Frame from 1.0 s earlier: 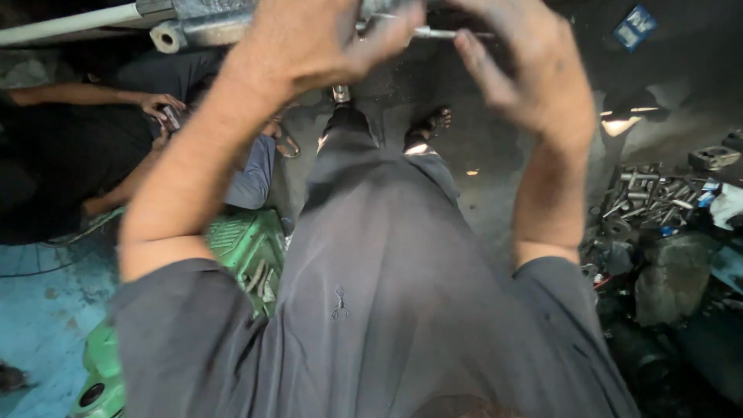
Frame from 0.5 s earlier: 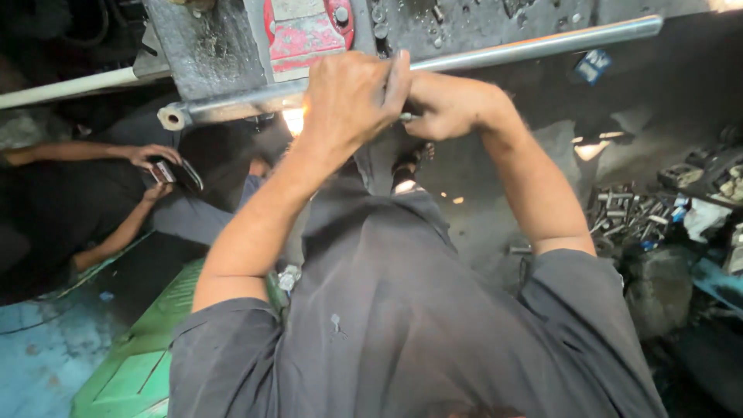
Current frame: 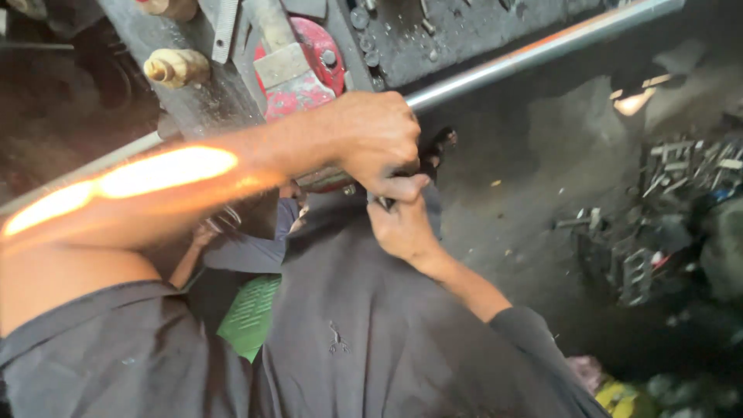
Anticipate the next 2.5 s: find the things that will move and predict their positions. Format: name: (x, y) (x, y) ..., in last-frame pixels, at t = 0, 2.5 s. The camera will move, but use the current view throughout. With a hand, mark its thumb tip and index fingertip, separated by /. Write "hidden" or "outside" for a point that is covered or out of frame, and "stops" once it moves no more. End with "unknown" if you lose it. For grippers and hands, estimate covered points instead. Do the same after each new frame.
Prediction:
metal tap wrench: (388, 197) (400, 136)
left hand: (417, 182)/(379, 158) (391, 114)/(381, 114)
right hand: (377, 201)/(374, 191) (418, 147)/(398, 140)

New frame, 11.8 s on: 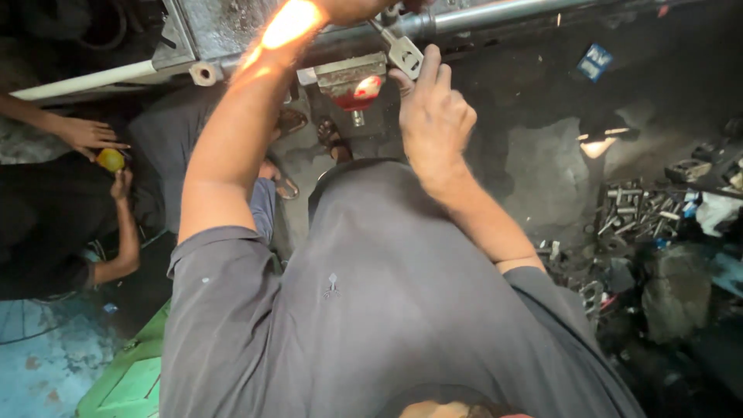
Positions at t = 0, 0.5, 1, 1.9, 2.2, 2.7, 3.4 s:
metal tap wrench: (405, 56) (422, 56) (417, 45) (412, 43) (409, 52) (411, 50) (406, 59)
right hand: (393, 73)/(436, 40) (409, 90)/(424, 25) (431, 50)/(438, 3) (404, 74)/(431, 37) (403, 84)/(405, 30) (416, 71)/(429, 39) (393, 77)/(428, 57)

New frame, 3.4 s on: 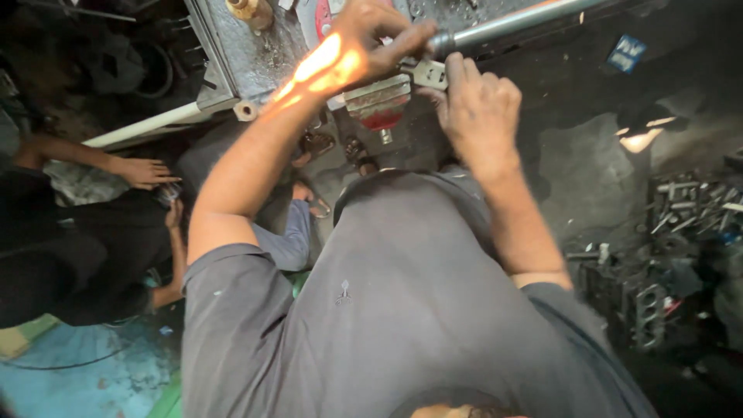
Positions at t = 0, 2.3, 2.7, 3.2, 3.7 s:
metal tap wrench: (431, 74) (412, 44) (400, 74) (398, 49) (396, 59)
left hand: (420, 30)/(419, 44) (389, 50)/(363, 44) (396, 85)/(358, 71) (373, 96)/(367, 52) (376, 73)/(415, 20)
right hand: (420, 93)/(452, 70) (460, 43)/(415, 32) (434, 30)/(381, 64) outside (376, 98)/(410, 32)

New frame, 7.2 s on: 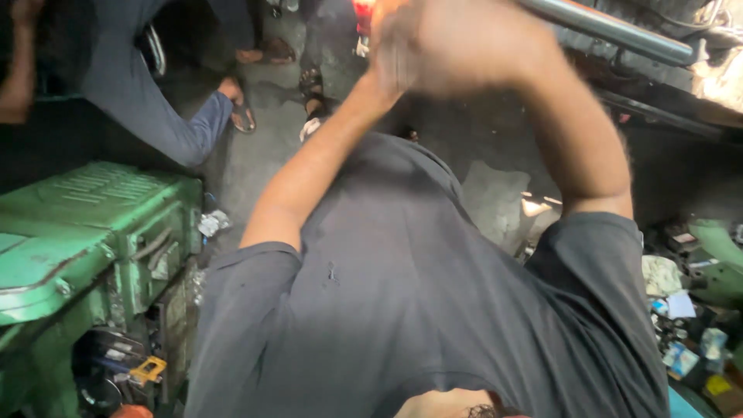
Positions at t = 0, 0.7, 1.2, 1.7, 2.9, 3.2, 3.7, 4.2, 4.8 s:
metal tap wrench: hidden outside outside outside (468, 115) (468, 118) (457, 119) (446, 118) (495, 88)
left hand: (433, 27)/outside outside (479, 0)/outside outside (489, 123)/(499, 111) (484, 106)/(487, 101) (477, 100)/(473, 95) (470, 89)/(467, 88) (485, 100)/(503, 91)

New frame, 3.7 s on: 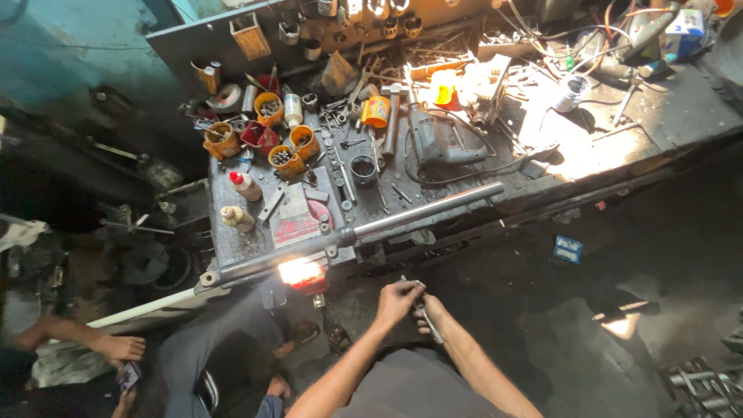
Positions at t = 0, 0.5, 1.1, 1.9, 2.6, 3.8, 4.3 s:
metal tap wrench: (420, 307) (414, 311) (416, 275) (408, 272) (393, 277) (372, 304) (348, 355)
left hand: (419, 287)/(418, 285) (411, 284)/(412, 283) (415, 286)/(419, 275) (408, 259)/(409, 246) (394, 262)/(403, 273) (385, 283)/(388, 292) (357, 358)/(347, 350)
right hand: (420, 288)/(418, 306) (412, 285)/(406, 303) (411, 266)/(403, 263) (409, 259)/(399, 261) (403, 286)/(403, 272) unknown

